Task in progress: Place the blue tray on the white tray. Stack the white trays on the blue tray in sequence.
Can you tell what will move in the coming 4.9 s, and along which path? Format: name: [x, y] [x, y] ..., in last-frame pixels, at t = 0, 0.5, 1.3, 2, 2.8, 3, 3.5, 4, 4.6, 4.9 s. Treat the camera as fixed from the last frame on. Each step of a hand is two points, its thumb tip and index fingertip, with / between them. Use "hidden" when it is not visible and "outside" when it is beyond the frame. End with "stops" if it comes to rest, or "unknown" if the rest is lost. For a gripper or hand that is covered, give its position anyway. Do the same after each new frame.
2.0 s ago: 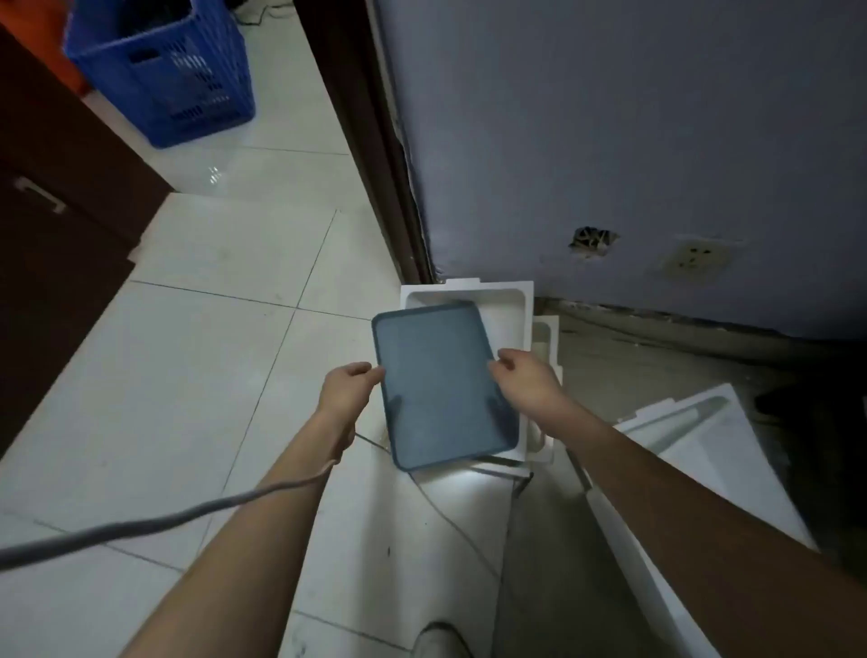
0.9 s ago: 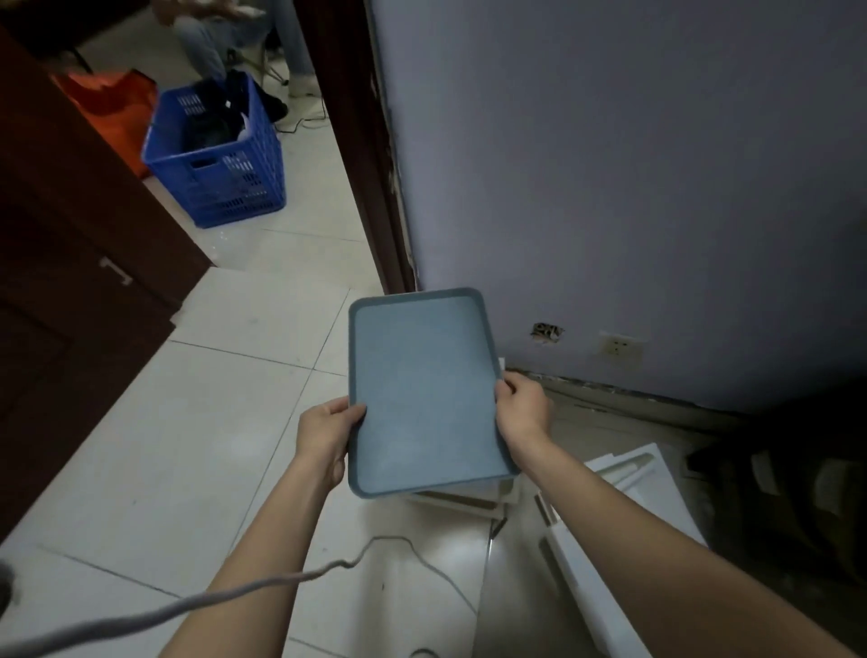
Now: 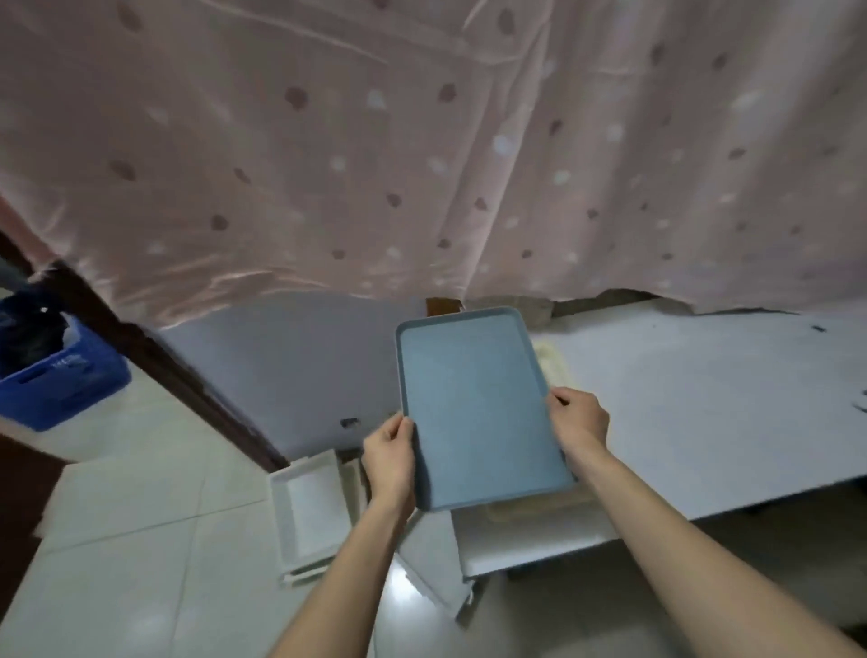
blue tray: [478, 407] [517, 434] [518, 434] [520, 438] [516, 438] [536, 435] stops
left hand: [412, 425]/[422, 432] [461, 446]/[475, 426] [465, 450]/[461, 416] [465, 463]/[473, 423] [479, 451]/[462, 420] [460, 429]/[448, 414] [343, 441]/[349, 433] [225, 500]/[235, 494] [259, 512]/[264, 514] [263, 521]/[264, 515]
right hand: [551, 397]/[539, 395] [588, 424]/[592, 432] [584, 425]/[580, 433] [589, 430]/[578, 429] [583, 434]/[577, 410] [560, 416]/[565, 396] [426, 412]/[431, 404] [323, 454]/[331, 451] [340, 485]/[346, 488] [337, 495]/[341, 499]

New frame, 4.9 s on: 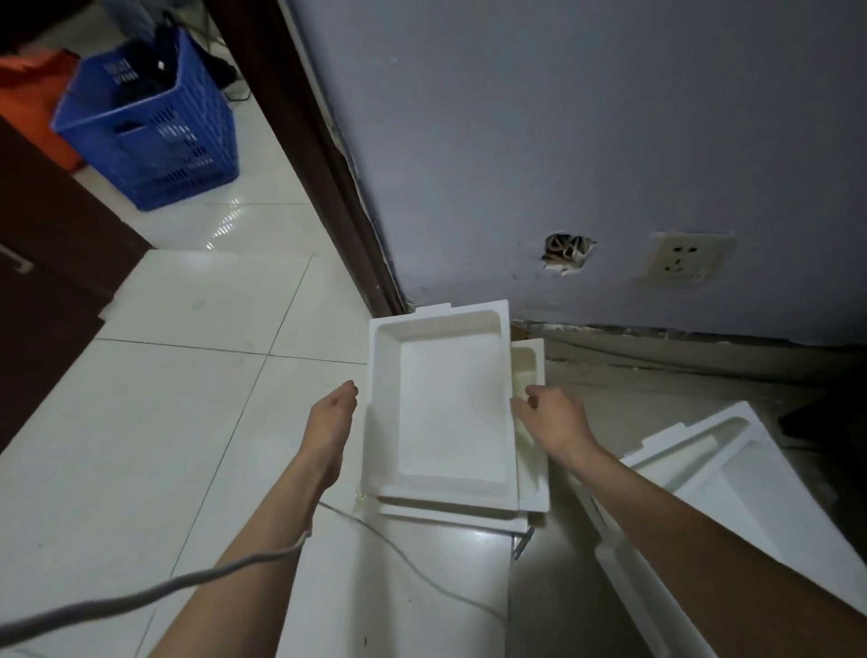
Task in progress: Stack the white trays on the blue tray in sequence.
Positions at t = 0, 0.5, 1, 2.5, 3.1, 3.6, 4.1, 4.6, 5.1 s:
left hand: [358, 392]/[362, 381] [365, 414]/[353, 418] [334, 430]/[331, 442] unknown
right hand: [516, 395]/[517, 406] [500, 391]/[502, 415] [512, 404]/[508, 422] unknown

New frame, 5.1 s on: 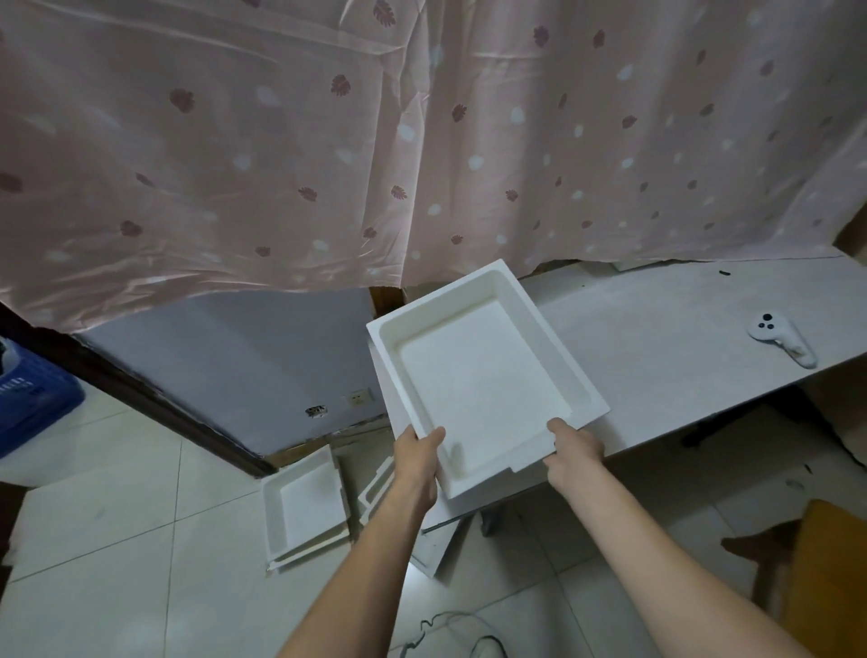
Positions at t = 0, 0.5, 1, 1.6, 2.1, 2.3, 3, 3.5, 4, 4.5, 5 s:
deep white tray: [485, 376] [477, 375] [489, 384] [481, 392] [474, 391] [474, 393] [474, 387] [506, 359] stops
left hand: [442, 434]/[440, 425] [418, 431]/[425, 411] [428, 429]/[436, 415] [425, 430]/[432, 417] [420, 423]/[425, 410] [420, 423]/[426, 408] [388, 391]/[396, 399] [232, 430]/[241, 450] [191, 476]/[185, 493] [262, 500]/[256, 512] [259, 519]/[264, 527]
right hand: [543, 428]/[546, 427] [567, 394]/[590, 378] [575, 381]/[567, 356] [560, 379]/[552, 357] [549, 374]/[541, 350] [548, 374]/[542, 350] [512, 346]/[525, 334] [330, 348]/[338, 342] [285, 426]/[296, 430] [336, 475]/[336, 485] [334, 497]/[340, 494]

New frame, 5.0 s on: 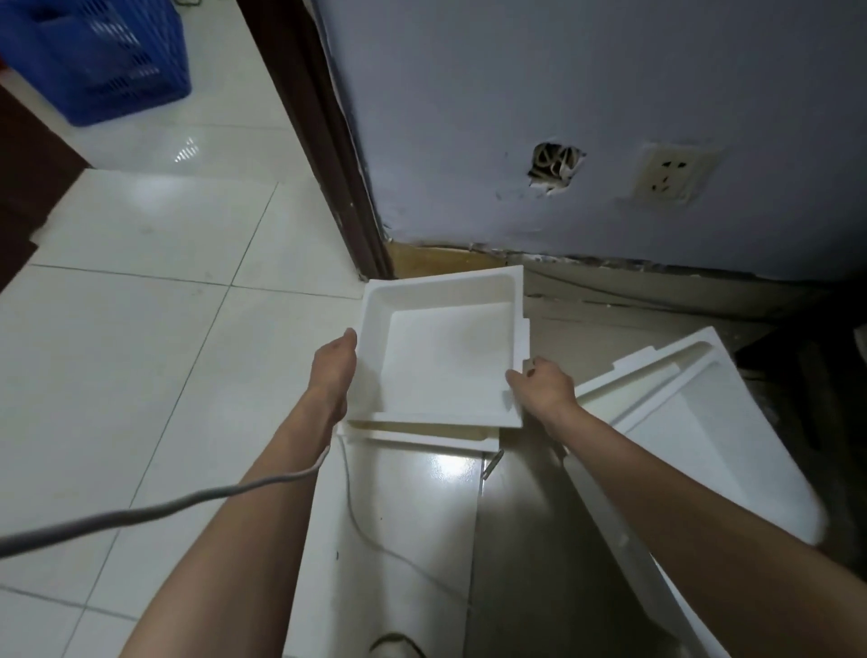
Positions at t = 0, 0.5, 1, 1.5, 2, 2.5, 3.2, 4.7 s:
deep white tray: [439, 351] [440, 349] [420, 312] hidden hidden hidden hidden hidden
left hand: [353, 336]/[357, 356] [355, 347]/[358, 380] [289, 326]/[312, 362] unknown
right hand: [511, 370]/[518, 371] [513, 387]/[511, 379] [534, 370]/[524, 362] unknown

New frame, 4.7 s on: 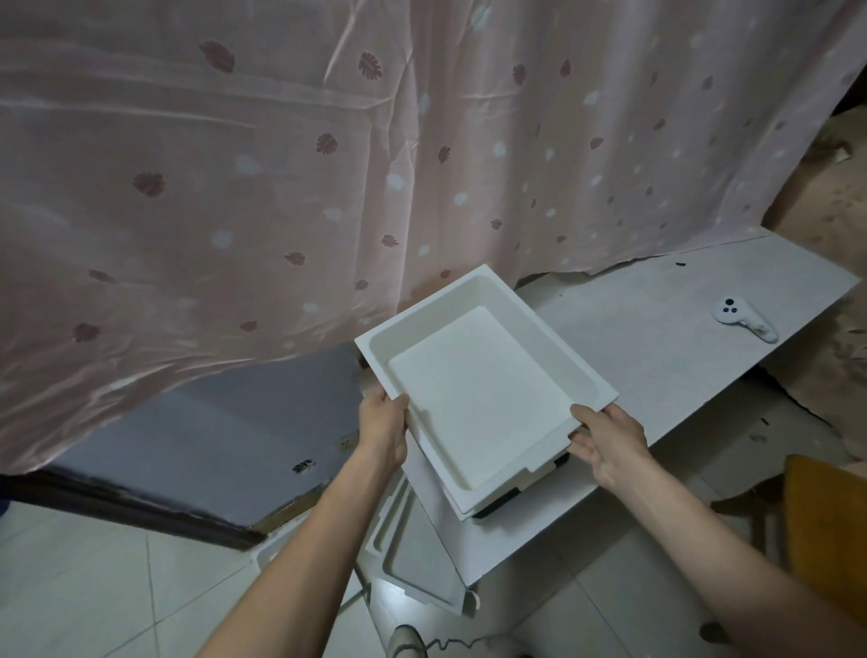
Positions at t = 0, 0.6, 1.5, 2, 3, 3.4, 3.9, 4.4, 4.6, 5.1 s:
deep white tray: [484, 389] [474, 393] [481, 397] [484, 410] stops
deep white tray: [271, 549] [271, 549] [271, 549] [271, 549] [271, 549] [271, 549] [271, 549] [271, 549] [307, 576] [296, 577]
left hand: [404, 407]/[411, 388] [397, 410]/[409, 394] [402, 412]/[412, 406] [404, 425]/[406, 423] [380, 405]/[384, 416] [268, 443]/[273, 463] [187, 557]/[207, 557] [235, 588]/[241, 592] [257, 600]/[265, 605] [251, 613]/[270, 608]
right hand: [568, 408]/[572, 396] [573, 382]/[562, 372] [575, 385]/[561, 382] [572, 401]/[569, 389] [555, 371]/[559, 355] [398, 372]/[394, 356] [264, 519]/[273, 515] [319, 547]/[326, 542] [335, 555]/[341, 552] [337, 560]/[333, 556]

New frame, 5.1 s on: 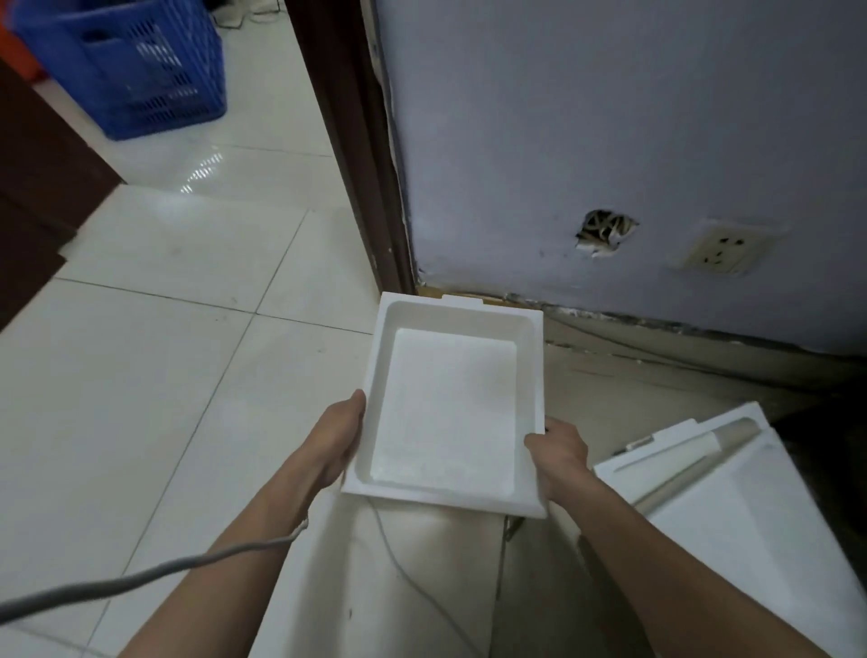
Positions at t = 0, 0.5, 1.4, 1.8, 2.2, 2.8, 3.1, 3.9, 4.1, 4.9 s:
left hand: [360, 395]/[387, 414] outside/[54, 93] unknown
right hand: [534, 441]/[523, 427] [775, 266]/[671, 233] unknown

